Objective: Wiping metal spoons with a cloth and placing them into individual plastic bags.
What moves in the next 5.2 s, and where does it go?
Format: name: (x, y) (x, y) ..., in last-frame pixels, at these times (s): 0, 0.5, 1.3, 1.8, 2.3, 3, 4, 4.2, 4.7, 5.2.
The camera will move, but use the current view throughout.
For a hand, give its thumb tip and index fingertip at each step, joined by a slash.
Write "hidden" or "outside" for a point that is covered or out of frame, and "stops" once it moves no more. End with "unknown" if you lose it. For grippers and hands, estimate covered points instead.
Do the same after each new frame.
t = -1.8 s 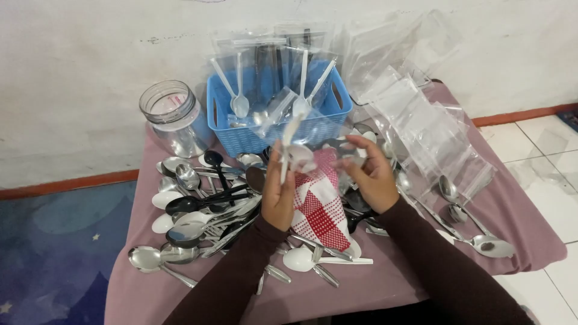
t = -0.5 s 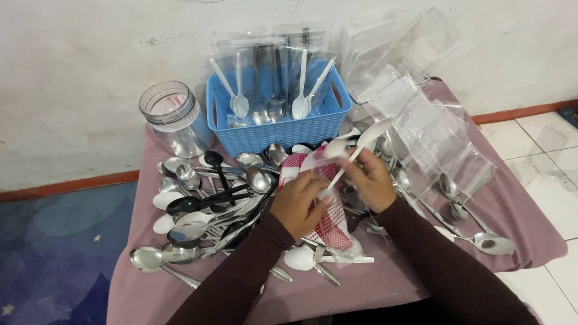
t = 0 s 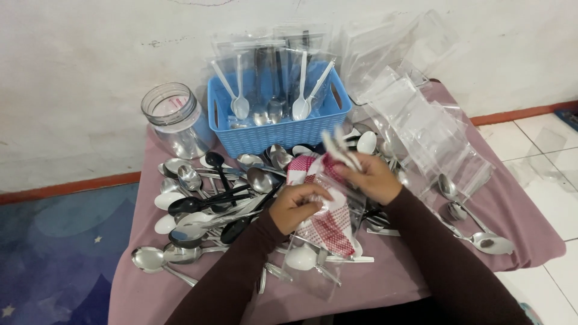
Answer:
pair of white plastic spoons: (341, 153) (354, 158) (351, 152) (350, 150) (339, 160) (353, 168) (330, 156) (327, 163) (327, 162) (331, 157)
clear plastic zip bag: (316, 230) (293, 221) (280, 166) (264, 164) (270, 167) (303, 170) (247, 148) (250, 155) (250, 154) (254, 158)
left hand: (322, 206)/(334, 197) (289, 171)/(297, 156) (317, 189)/(310, 164) (304, 179)/(296, 163) (306, 174)/(299, 160) (333, 212)/(318, 175) (291, 167)/(281, 156) (294, 170)/(282, 157) (292, 168)/(277, 154) (293, 169)/(276, 153)
right hand: (333, 174)/(337, 175) (341, 178)/(339, 176) (329, 176)/(331, 175) (344, 165)/(333, 167) (330, 172)/(328, 172) (331, 179)/(333, 177) (336, 164)/(325, 158) (329, 173)/(322, 164) (333, 176)/(325, 164) (336, 173)/(331, 161)

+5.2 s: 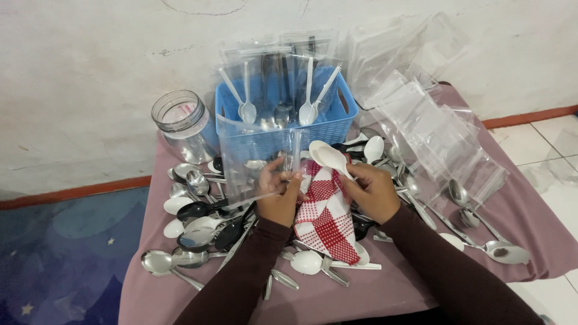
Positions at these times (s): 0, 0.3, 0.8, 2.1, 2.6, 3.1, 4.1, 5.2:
pair of white plastic spoons: (336, 162) (335, 163) (337, 162) (321, 177) (320, 173) (318, 178) (292, 164) (294, 165)
clear plastic zip bag: (259, 164) (260, 165) (261, 165) (271, 157) (248, 153) (254, 152) (228, 169) (268, 162)
left hand: (297, 175)/(281, 159) (298, 175)/(282, 160) (299, 174)/(284, 160) (299, 173)/(300, 169) (279, 168)/(286, 170) (288, 169)/(292, 172) (271, 167)/(267, 167) (314, 179)/(314, 173)
right hand: (342, 179)/(337, 167) (343, 178)/(338, 166) (342, 177)/(337, 166) (331, 188)/(324, 182) (336, 174)/(331, 177) (331, 185)/(327, 184) (337, 183)/(343, 146) (353, 166)/(352, 155)

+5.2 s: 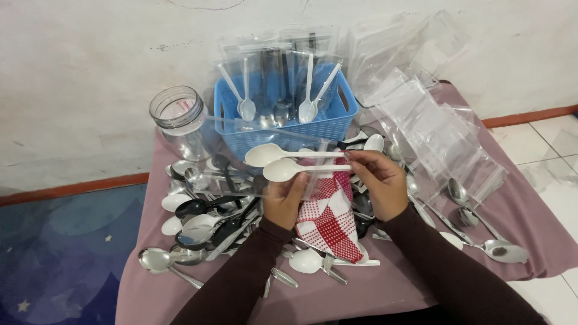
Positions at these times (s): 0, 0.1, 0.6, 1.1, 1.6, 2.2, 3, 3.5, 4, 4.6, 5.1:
pair of white plastic spoons: (293, 162) (289, 161) (293, 167) (283, 163) (270, 167) (261, 161) (267, 171) (269, 173) (272, 178) (282, 216) (314, 206)
clear plastic zip bag: (266, 160) (261, 159) (275, 164) (270, 160) (265, 166) (257, 163) (263, 176) (264, 176) (268, 184) (273, 222) (308, 213)
left hand: (313, 177)/(313, 171) (309, 175)/(309, 171) (320, 185)/(321, 177) (309, 177)/(310, 172) (314, 179)/(310, 173) (299, 172)/(300, 171) (322, 188)/(326, 183) (323, 187)/(328, 190) (327, 194)/(331, 205) (320, 195)/(324, 201) (294, 174)/(312, 169)
right hand: (352, 164)/(351, 154) (351, 164)/(353, 153) (344, 172)/(351, 161) (338, 186)/(345, 155) (310, 227)/(336, 157) (318, 213)/(338, 147) (333, 214)/(345, 151) (329, 223)/(332, 166) (329, 225)/(344, 152) (350, 213)/(336, 148) (357, 171)/(359, 129)

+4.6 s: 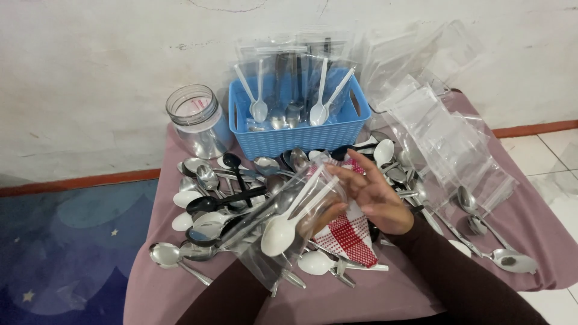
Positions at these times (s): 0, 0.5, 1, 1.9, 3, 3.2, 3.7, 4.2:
pair of white plastic spoons: (294, 215) (325, 208) (344, 206) (338, 206) (342, 216) (339, 195) (361, 181) (332, 142)
clear plastic zip bag: (285, 221) (320, 214) (343, 208) (338, 207) (342, 217) (338, 193) (357, 170) (327, 132)
left hand: (334, 196)/(336, 202) (307, 174)/(324, 171) (332, 196)/(332, 176) (330, 190)/(329, 172) (333, 190)/(336, 177) (317, 174)/(320, 161) (344, 208)/(339, 171) (314, 170)/(306, 143)
right hand: (364, 215)/(351, 150) (370, 174)/(374, 133) (381, 168)/(382, 132) (395, 167)/(387, 131) (417, 173)/(382, 140) (386, 164)/(375, 133) (374, 161)/(374, 159) (357, 151)/(355, 140)

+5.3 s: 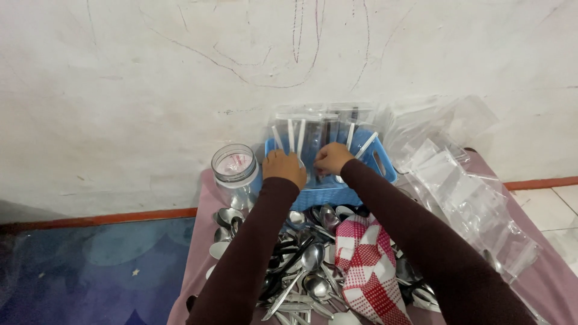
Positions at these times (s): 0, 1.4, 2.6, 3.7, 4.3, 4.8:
pair of white plastic spoons: (296, 143) (313, 155) (306, 145) stops
red and white checkered cloth: (368, 269) (368, 269) (368, 269) (363, 243) (352, 228) (374, 227)
left hand: (297, 170)/(291, 170) (274, 115)/(277, 115) (336, 171)/(340, 155) (347, 233)/(349, 227) (339, 231)/(342, 221) (383, 279)/(387, 244)
right hand: (315, 165)/(314, 165) (326, 143)/(325, 138) (371, 137)/(379, 137) (393, 206)/(391, 203) (374, 217)/(364, 211) (375, 212)/(367, 208)

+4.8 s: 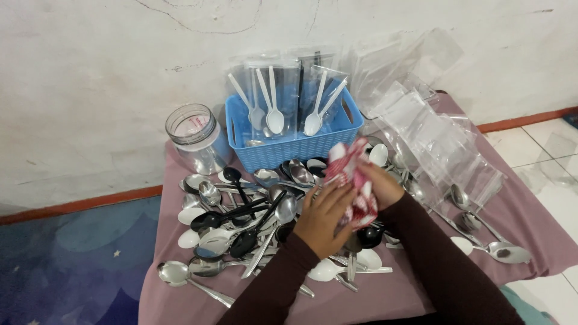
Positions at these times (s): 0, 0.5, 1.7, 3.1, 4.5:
red and white checkered cloth: (350, 181) (390, 158) (381, 160) (337, 197) (366, 170)
left hand: (355, 225)/(357, 190) (311, 196)/(303, 179) (307, 192)/(292, 179) (331, 203)/(317, 171) (347, 228)/(360, 215)
right hand: (345, 161)/(338, 160) (428, 141)/(403, 131) (410, 141)/(393, 136) (340, 185)/(341, 168) (377, 147)/(369, 150)

